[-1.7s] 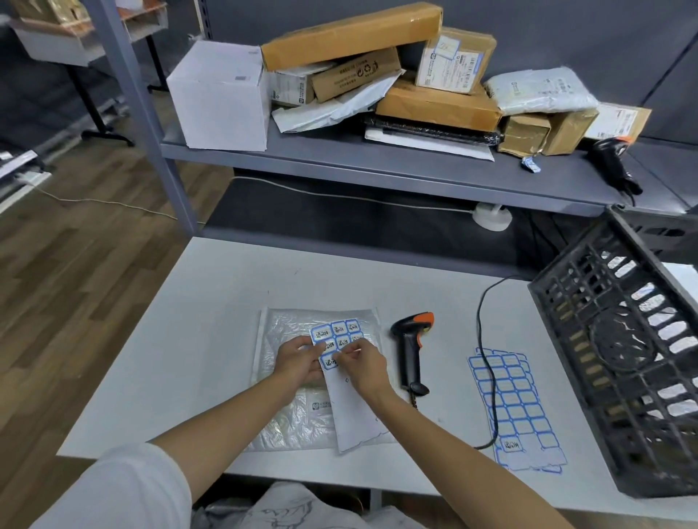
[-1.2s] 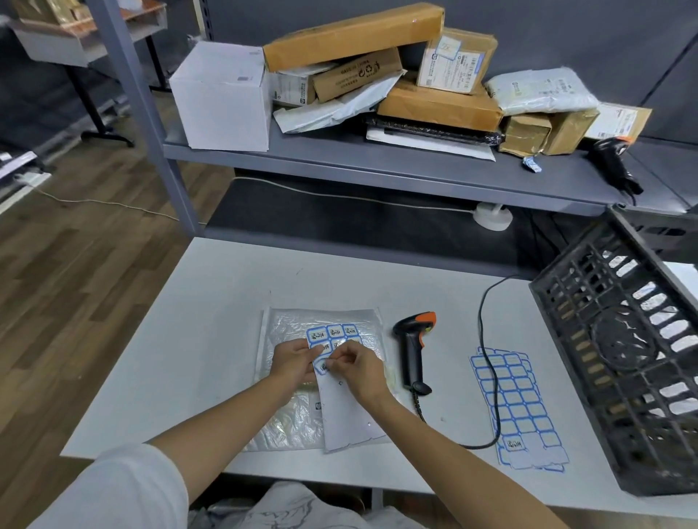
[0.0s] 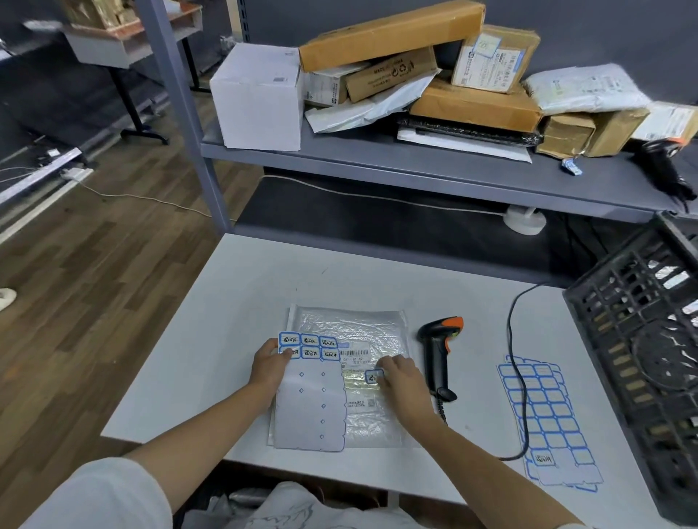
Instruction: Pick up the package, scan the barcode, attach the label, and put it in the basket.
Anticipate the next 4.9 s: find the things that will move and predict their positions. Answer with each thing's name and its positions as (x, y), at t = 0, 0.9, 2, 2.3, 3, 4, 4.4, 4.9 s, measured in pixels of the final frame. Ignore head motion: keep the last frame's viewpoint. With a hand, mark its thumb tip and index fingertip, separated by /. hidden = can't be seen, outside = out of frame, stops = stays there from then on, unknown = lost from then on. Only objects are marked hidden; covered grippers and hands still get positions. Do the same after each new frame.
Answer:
white sheet of handwritten blue-bordered labels: (311, 389) (400, 377) (539, 425) (547, 426) (557, 432) stops
white plastic mailer with yellow tape stripe: (347, 375) (347, 375) (366, 382) (364, 393) outside outside outside outside
left hand: (288, 353)/(292, 345) (365, 340)/(364, 335) (320, 376)/(290, 361) (314, 379)/(294, 356) (398, 435)/(374, 382) outside outside outside
right hand: (383, 379)/(379, 370) (422, 363)/(420, 364) (549, 403)/(575, 398) (528, 394)/(546, 378) (659, 499)/(673, 448) outside outside outside

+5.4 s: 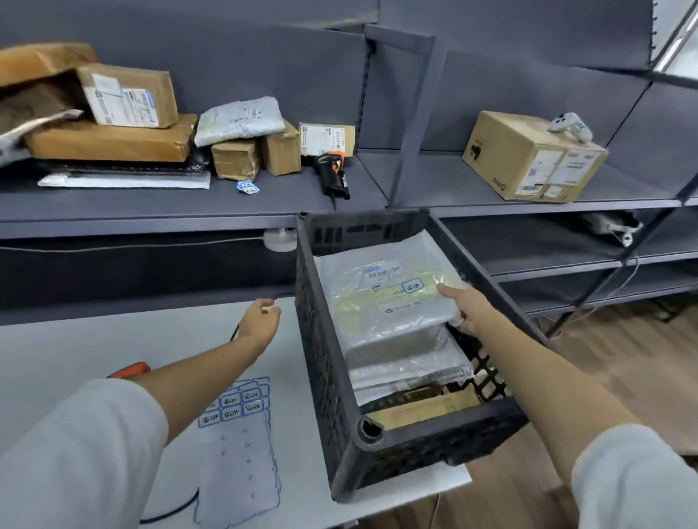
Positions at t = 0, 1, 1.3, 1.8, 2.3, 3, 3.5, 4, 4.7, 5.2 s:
white plastic mailer with yellow tape stripe: (387, 291) (408, 337) (408, 337) hidden hidden hidden hidden hidden hidden hidden
left hand: (276, 307)/(273, 302) (234, 390)/(215, 372) (155, 519)/(131, 502) outside outside outside outside outside outside outside
right hand: (436, 290)/(436, 290) (319, 253)/(323, 243) (186, 404)/(182, 386) outside outside outside outside outside outside outside

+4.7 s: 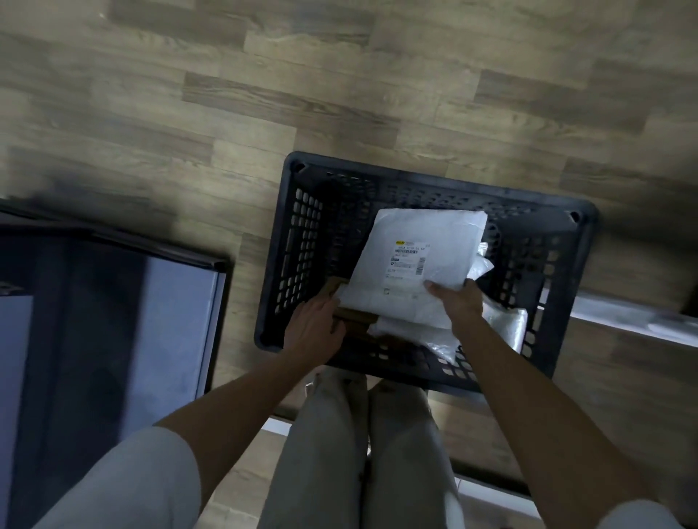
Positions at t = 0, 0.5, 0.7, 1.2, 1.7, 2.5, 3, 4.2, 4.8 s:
white bubble mailer with yellow-marked shipping label: (413, 265) (433, 325) (464, 374) hidden hidden hidden hidden hidden hidden
left hand: (339, 320)/(337, 307) (310, 370)/(306, 336) (289, 442)/(270, 359) unknown
right hand: (424, 282)/(447, 281) (458, 374)/(481, 342) (528, 501)/(583, 458) unknown

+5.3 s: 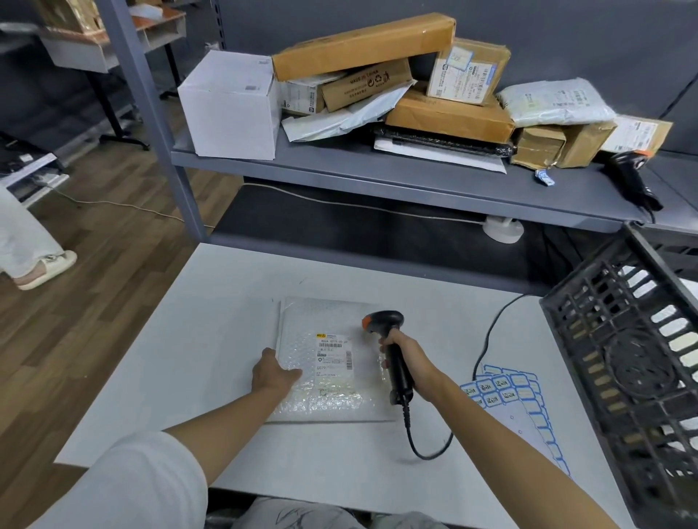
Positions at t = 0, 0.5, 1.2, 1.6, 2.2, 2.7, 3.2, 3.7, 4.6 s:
white sheet of handwritten blue-bordered labels: (513, 423) (513, 423) (534, 446) (540, 448) (463, 351) (334, 384) (323, 377) (317, 378) (268, 392)
black and orange corded barcode scanner: (394, 354) (415, 365) stops
left hand: (300, 370)/(274, 355) (288, 383)/(268, 364) (294, 384)/(268, 364) (292, 381)/(269, 363) (305, 362)/(286, 347) (320, 345)/(316, 343) (313, 350)/(308, 340) (308, 353)/(303, 343) (255, 367)/(251, 359)
right hand: (383, 343)/(380, 349) (397, 369)/(423, 358) (522, 408)/(548, 412) (533, 424)/(549, 430) (474, 325)/(480, 326) (342, 351)/(351, 346) (351, 346)/(347, 332) (348, 345)/(344, 342) (349, 373)/(352, 364)

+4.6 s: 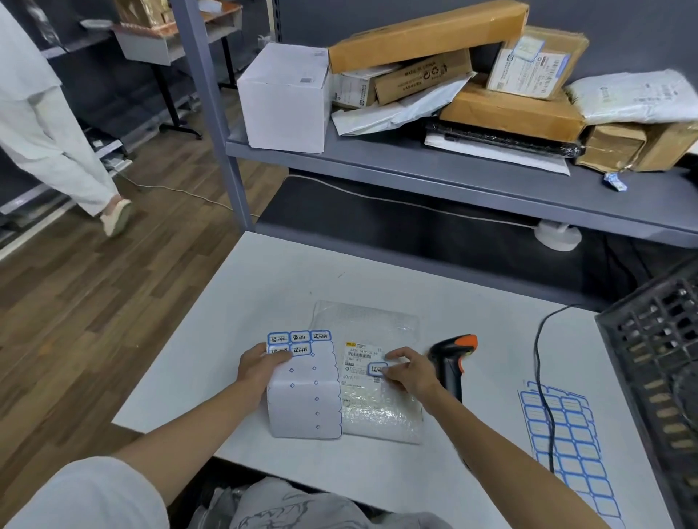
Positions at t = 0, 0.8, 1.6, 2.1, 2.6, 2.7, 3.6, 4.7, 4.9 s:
white sheet of handwritten blue-bordered labels: (304, 383) (306, 385) (440, 362) (557, 450) (559, 455) (561, 457) stops
white bubble mailer with yellow-marked shipping label: (363, 371) (363, 371) (363, 371) (362, 373) (359, 388) (358, 392) (440, 522) outside outside
left hand: (292, 357)/(289, 348) (296, 361)/(292, 351) (359, 346)/(336, 338) (342, 395)/(297, 392) (333, 416)/(311, 386) (329, 415)/(311, 387) outside/(380, 491) outside outside
right hand: (384, 372)/(387, 364) (381, 399)/(375, 391) (458, 349)/(456, 350) (575, 429)/(590, 442) (572, 434)/(594, 427) (566, 433)/(584, 427) outside/(658, 528) outside outside

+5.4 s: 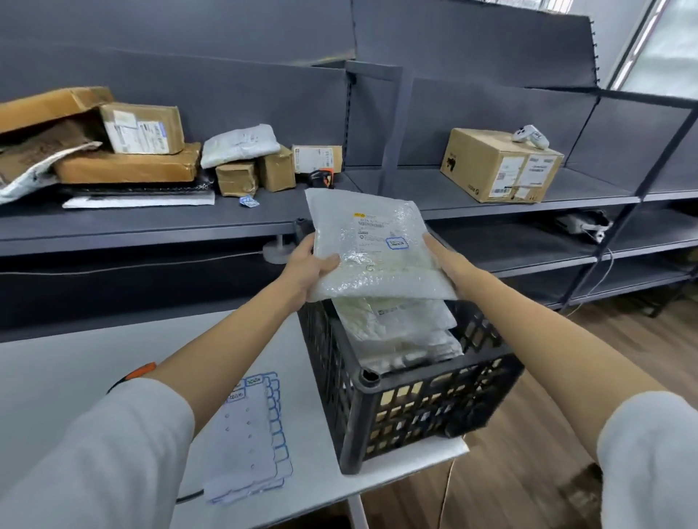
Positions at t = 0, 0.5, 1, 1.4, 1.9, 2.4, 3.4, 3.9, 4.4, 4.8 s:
white bubble mailer with yellow-marked shipping label: (374, 247) (395, 249) (375, 277) (375, 277) (384, 285) hidden hidden hidden hidden hidden
left hand: (338, 259)/(331, 236) (304, 234)/(295, 225) (284, 321)/(274, 308) (250, 340)/(237, 326) outside outside outside outside outside outside
right hand: (418, 235)/(412, 261) (427, 243)/(424, 252) (400, 272)/(408, 276) (404, 266)/(411, 255) (140, 384)/(126, 364) outside outside outside outside outside

